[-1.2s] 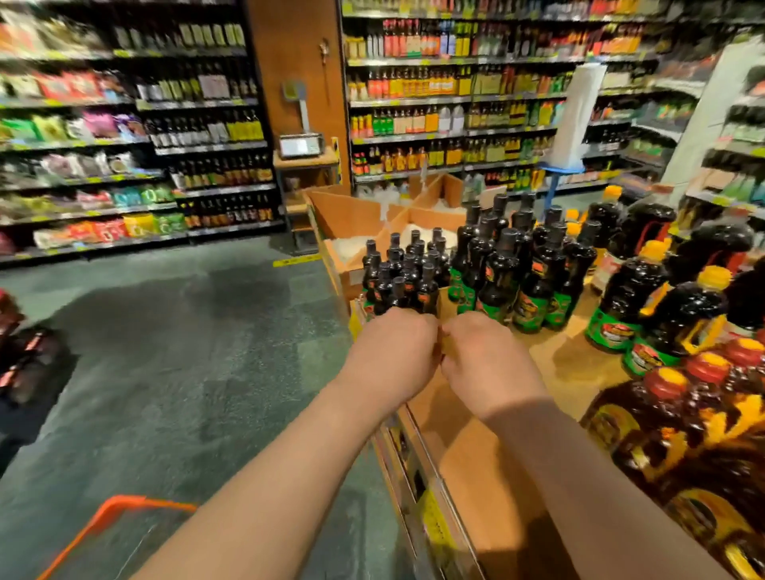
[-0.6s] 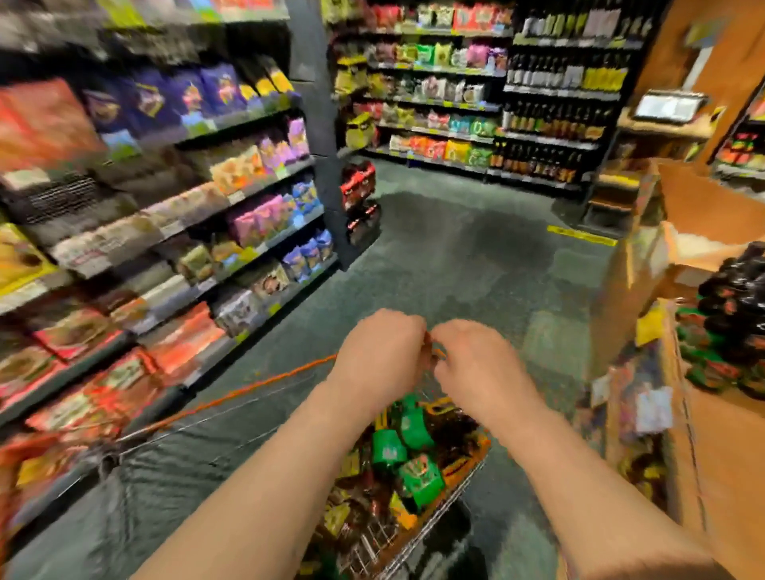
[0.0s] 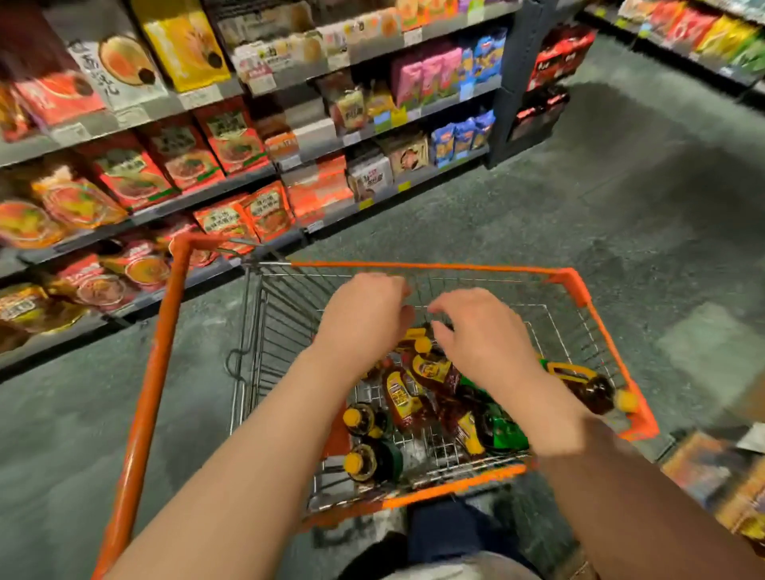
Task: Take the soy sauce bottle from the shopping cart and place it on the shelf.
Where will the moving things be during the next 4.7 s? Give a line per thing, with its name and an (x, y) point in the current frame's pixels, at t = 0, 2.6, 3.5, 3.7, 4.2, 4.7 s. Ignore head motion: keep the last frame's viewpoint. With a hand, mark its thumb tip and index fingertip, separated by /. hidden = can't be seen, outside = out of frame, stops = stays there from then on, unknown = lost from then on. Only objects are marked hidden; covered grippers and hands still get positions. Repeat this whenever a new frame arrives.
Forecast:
amber bottle with red cap and yellow handle: hidden hidden (525, 279) (694, 322) outside hidden
left hand: (409, 300)/(401, 299) (364, 340)/(364, 337) (585, 201)/(534, 181) outside/(758, 197) unknown
right hand: (434, 314)/(427, 300) (371, 367)/(375, 375) (559, 269)/(571, 275) (749, 311)/outside unknown

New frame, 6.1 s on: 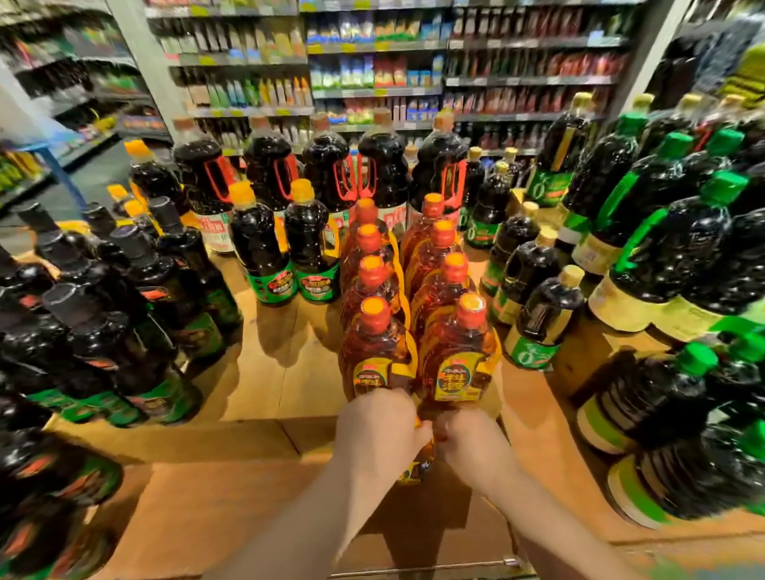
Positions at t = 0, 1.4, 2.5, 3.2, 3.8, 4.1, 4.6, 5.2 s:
amber bottle with red cap and yellow handle: (415, 458) (456, 450) hidden hidden hidden hidden hidden hidden
left hand: (433, 412)/(399, 412) (475, 428)/(454, 426) unknown
right hand: (442, 438)/(438, 442) (487, 434)/(483, 427) unknown

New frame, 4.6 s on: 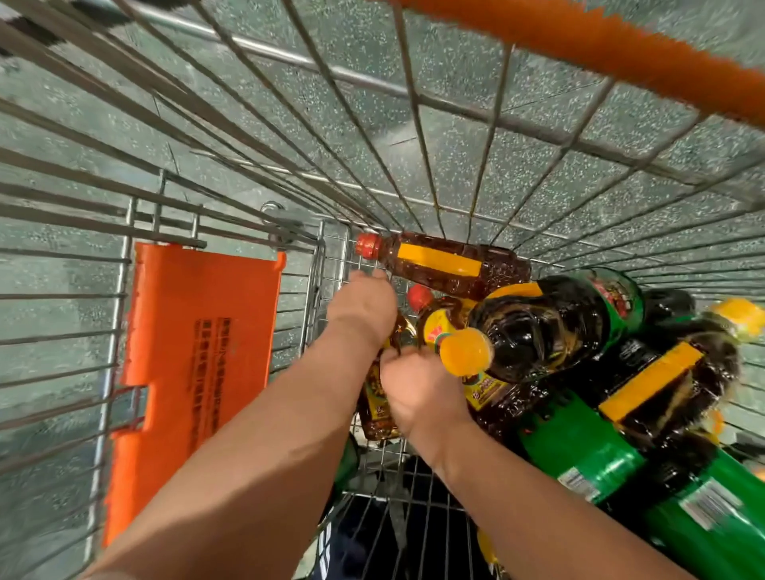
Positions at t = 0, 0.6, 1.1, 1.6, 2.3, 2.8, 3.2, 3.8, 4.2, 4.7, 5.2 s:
amber bottle with red cap and yellow handle: (382, 385) (381, 398) (415, 436) hidden hidden hidden hidden hidden hidden hidden hidden
left hand: (368, 298)/(370, 278) (383, 314)/(362, 304) (405, 433)/(397, 387) unknown
right hand: (418, 366)/(404, 346) (426, 364)/(415, 351) (435, 484)/(445, 449) unknown

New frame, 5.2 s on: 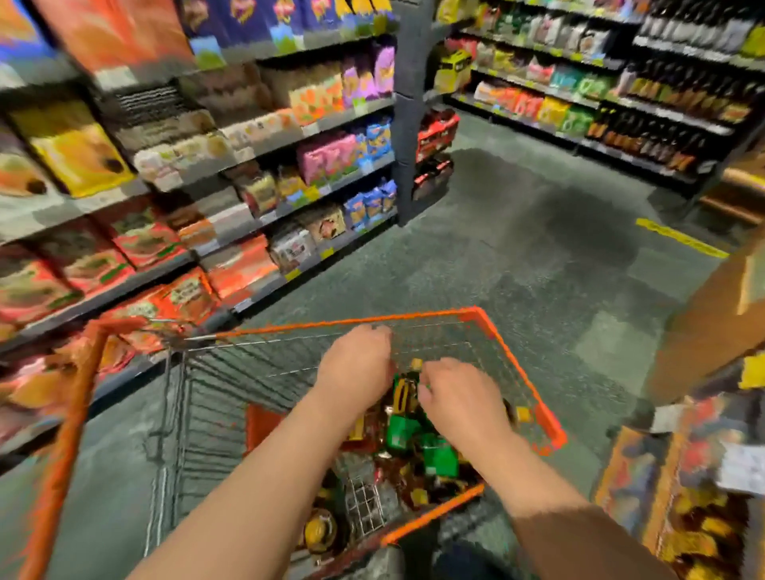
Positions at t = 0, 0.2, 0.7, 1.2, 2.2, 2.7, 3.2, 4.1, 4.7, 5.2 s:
amber bottle with red cap and yellow handle: (348, 426) (348, 426) (348, 426) (342, 420) (333, 424) (346, 389) (449, 381) outside outside outside
left hand: (389, 356)/(384, 342) (318, 372)/(315, 361) (300, 409)/(305, 405) (327, 426)/(329, 430) (306, 435)/(305, 430) (338, 353)/(324, 352) (464, 320)/(439, 315) outside outside outside
right hand: (422, 376)/(421, 374) (371, 381)/(371, 381) (336, 388)/(338, 390) (352, 411)/(352, 413) (347, 430)/(341, 420) (362, 404)/(360, 394) (460, 378)/(469, 373) outside outside outside

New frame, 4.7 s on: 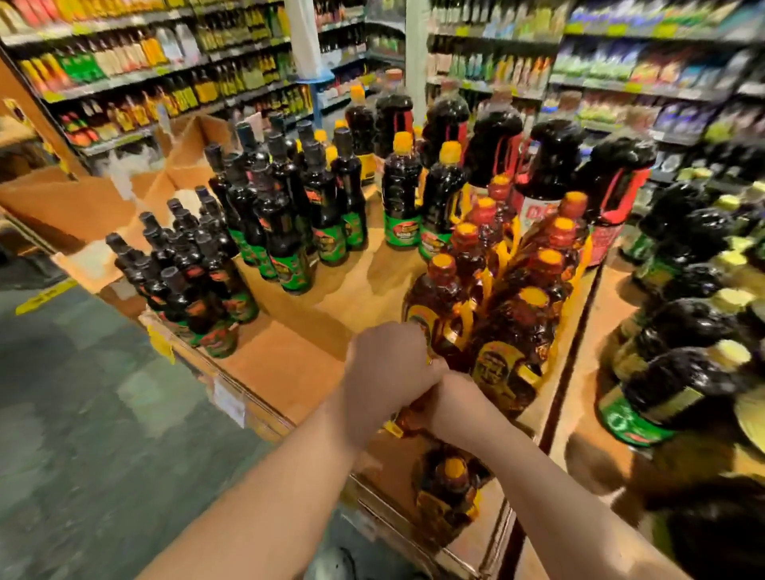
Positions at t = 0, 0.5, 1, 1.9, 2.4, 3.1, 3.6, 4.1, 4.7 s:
left hand: (443, 350)/(408, 354) (433, 358)/(408, 366) (408, 373)/(406, 376) (196, 531)/(191, 533) outside outside outside outside outside
right hand: (408, 403)/(416, 382) (419, 383)/(439, 367) (421, 398)/(421, 383) (231, 524)/(217, 518) outside outside outside outside outside

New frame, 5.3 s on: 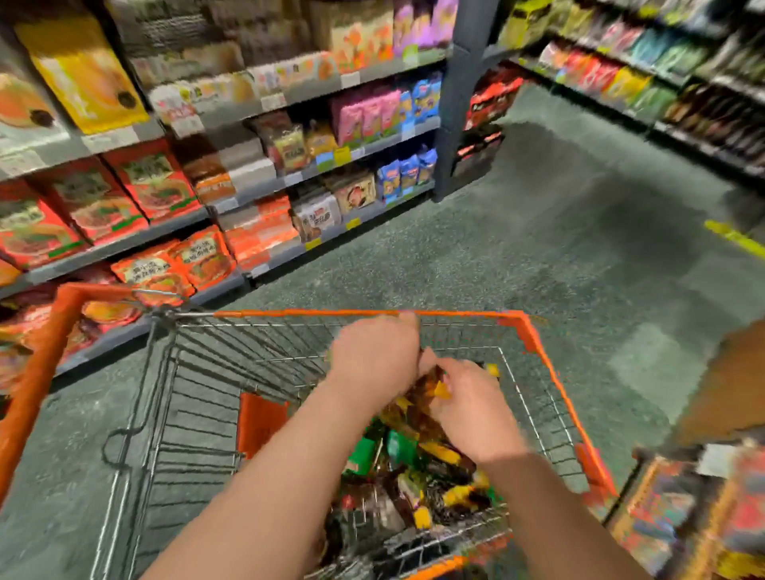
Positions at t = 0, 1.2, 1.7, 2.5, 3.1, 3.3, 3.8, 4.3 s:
amber bottle with red cap and yellow handle: (424, 401) outside outside outside hidden hidden hidden hidden
right hand: (441, 396)/(428, 379) outside outside outside (662, 549)/(652, 533) (511, 480)/(509, 460) (400, 447)/(395, 437) (395, 409)/(389, 411)

